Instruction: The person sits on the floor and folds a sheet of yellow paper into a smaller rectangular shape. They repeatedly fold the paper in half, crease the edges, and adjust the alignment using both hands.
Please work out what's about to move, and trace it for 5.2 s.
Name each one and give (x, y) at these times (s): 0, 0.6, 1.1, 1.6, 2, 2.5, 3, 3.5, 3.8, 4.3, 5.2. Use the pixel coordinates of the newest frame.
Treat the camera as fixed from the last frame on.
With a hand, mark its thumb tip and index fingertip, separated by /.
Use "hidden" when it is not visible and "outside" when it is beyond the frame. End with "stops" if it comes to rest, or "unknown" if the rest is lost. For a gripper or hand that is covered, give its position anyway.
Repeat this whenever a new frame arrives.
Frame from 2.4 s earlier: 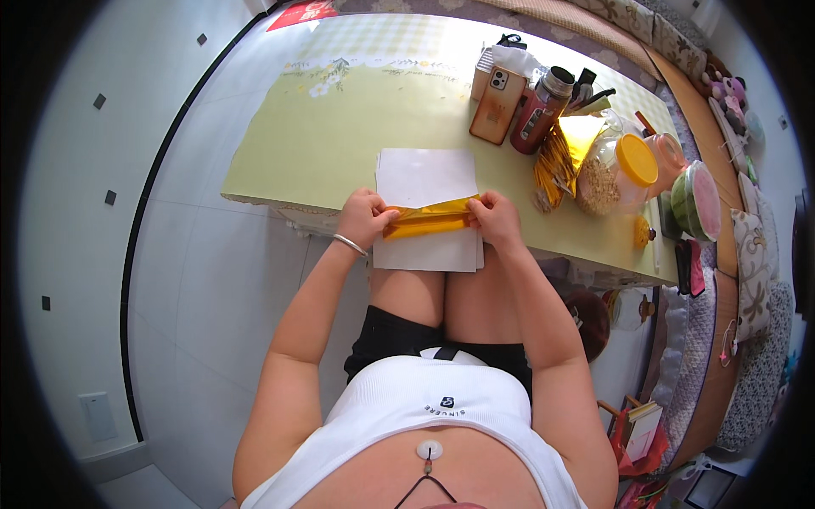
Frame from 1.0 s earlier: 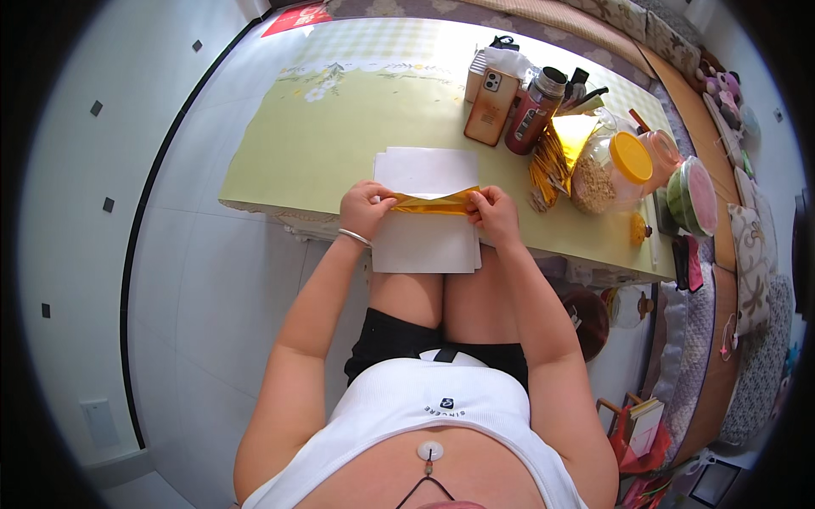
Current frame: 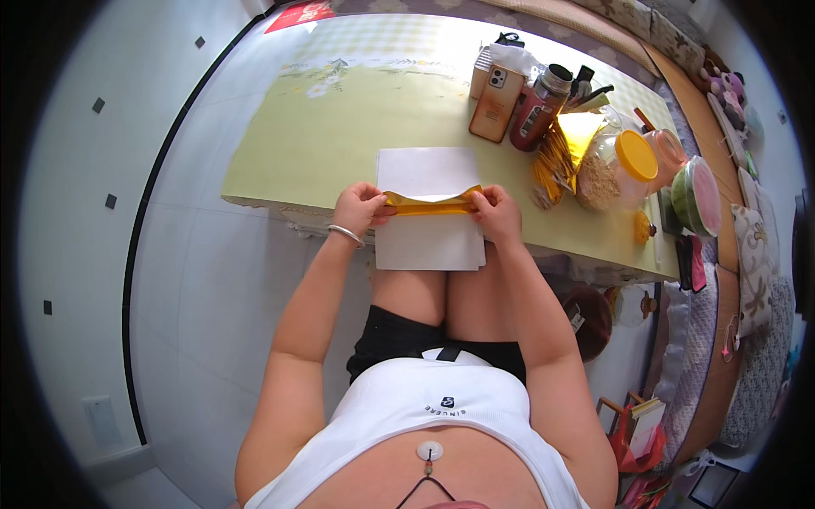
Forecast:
white-backed gold foil paper sheet: (430, 224) (430, 224) (430, 224) (430, 224) (430, 224) (430, 224) (430, 224) (430, 224) (430, 226) (446, 182) (414, 152)
left hand: (384, 196)/(382, 194) (387, 205)/(381, 208) (391, 198)/(384, 203) (392, 199)/(382, 204) (389, 206)/(378, 208) (387, 212)/(380, 209) (411, 218)/(434, 209) (362, 232)/(384, 207) (394, 218)/(406, 208) (429, 200)/(438, 204) (410, 198)/(407, 197)
right hand: (474, 191)/(474, 196) (471, 197)/(474, 208) (476, 189)/(475, 198) (478, 196)/(482, 201) (477, 200)/(480, 205) (475, 202)/(479, 206) (471, 201)/(475, 186) (466, 226)/(468, 199) (472, 216)/(468, 201) (476, 212)/(471, 186) (458, 194)/(464, 194)

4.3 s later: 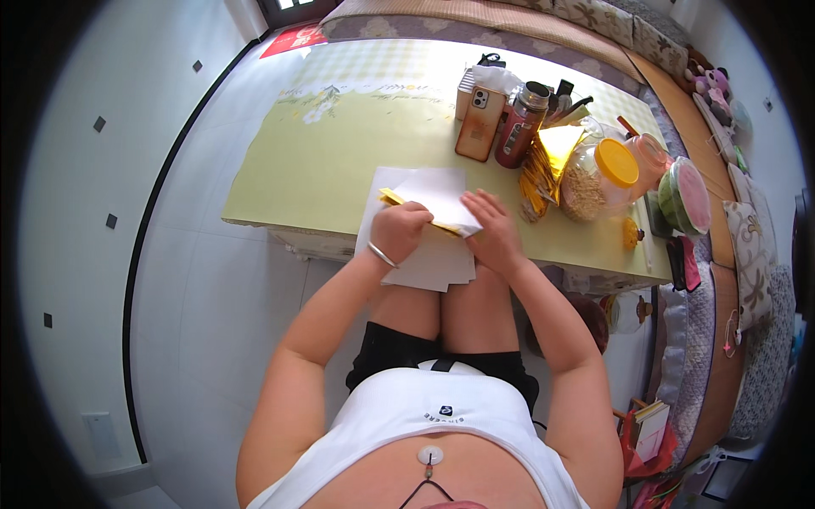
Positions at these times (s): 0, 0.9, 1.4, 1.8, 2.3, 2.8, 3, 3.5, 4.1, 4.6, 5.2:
gold foil paper sheet: (427, 218) (424, 214) (421, 206) (416, 206) (422, 207) (424, 199) (413, 200) (414, 208) (414, 206) (408, 219) (411, 228)
white-backed gold foil paper sheet: (433, 200) (401, 178) stops
left hand: (420, 219)/(429, 222) (402, 218)/(400, 217) (421, 227)/(412, 197) (440, 249)/(425, 206) (436, 263)/(425, 213) (411, 222)/(402, 210) (430, 218)/(428, 218) (428, 223)/(421, 227) (424, 216)/(418, 225) (367, 241)/(377, 221) (382, 257)/(399, 241)
right hand: (466, 229)/(460, 204) (449, 213)/(454, 212) (445, 194)/(455, 193) (444, 192)/(456, 189) (438, 237)/(442, 204) (455, 212)/(456, 210) (449, 218)/(448, 218) (444, 210)/(447, 206) (426, 250)/(432, 208) (432, 259)/(419, 238) (427, 253)/(427, 241)

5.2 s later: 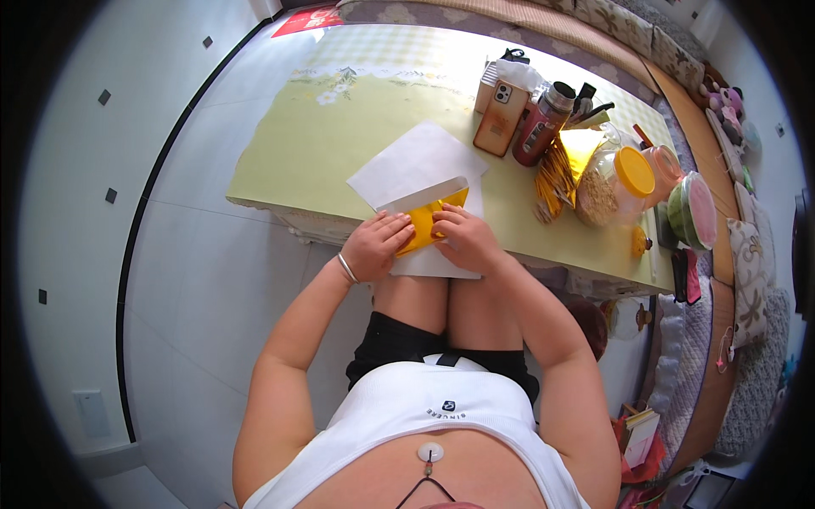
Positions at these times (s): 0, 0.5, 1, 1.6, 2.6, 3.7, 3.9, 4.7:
gold foil paper sheet: (424, 219) (421, 216) (423, 213) (423, 218) (433, 219) (430, 192) (434, 200) (538, 160)
left hand: (392, 246)/(411, 230) (400, 218)/(392, 218) (400, 221)/(391, 218) (407, 236)/(405, 223) (394, 235)/(397, 218) (380, 203)/(381, 193) (384, 203)/(386, 197) (485, 191)/(481, 190)
right hand: (439, 245)/(439, 233) (426, 230)/(435, 231) (426, 230)/(417, 211) (435, 224)/(428, 198) (464, 217)/(460, 188) (473, 204)/(470, 199) (479, 205)/(473, 202) (601, 209)/(590, 193)

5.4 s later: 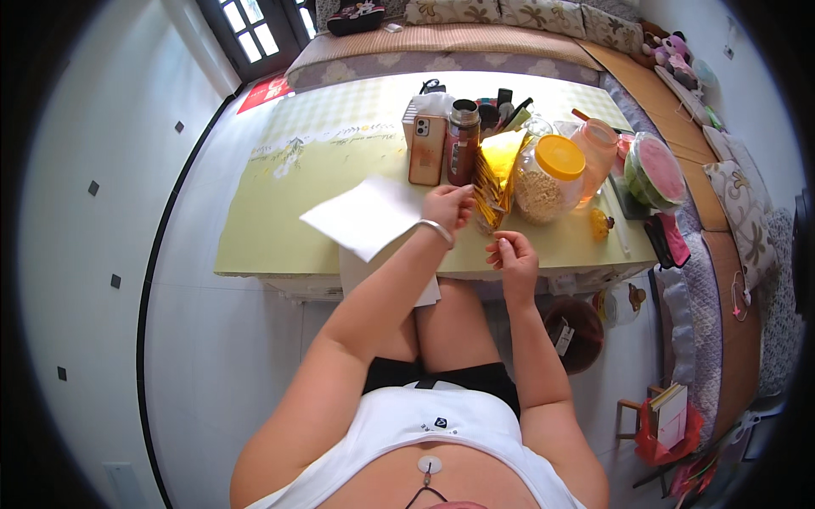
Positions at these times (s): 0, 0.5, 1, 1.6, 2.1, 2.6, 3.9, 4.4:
white-backed gold foil paper sheet: (364, 216) (362, 201) (353, 222) (375, 233) (380, 238) (387, 234) stops
left hand: (470, 185)/(467, 193) (379, 267)/(361, 236) (344, 274)/(350, 254) (370, 265)/(363, 245) (358, 286)/(361, 250) (362, 244)/(354, 251) (388, 285)/(378, 243) (361, 245)/(354, 223)
right hand: (502, 239)/(495, 234) (404, 259)/(399, 223) (386, 264)/(379, 226) (409, 258)/(399, 254) (428, 251)/(418, 246) (429, 236)/(441, 242) (395, 282)/(399, 247) (420, 235)/(432, 214)

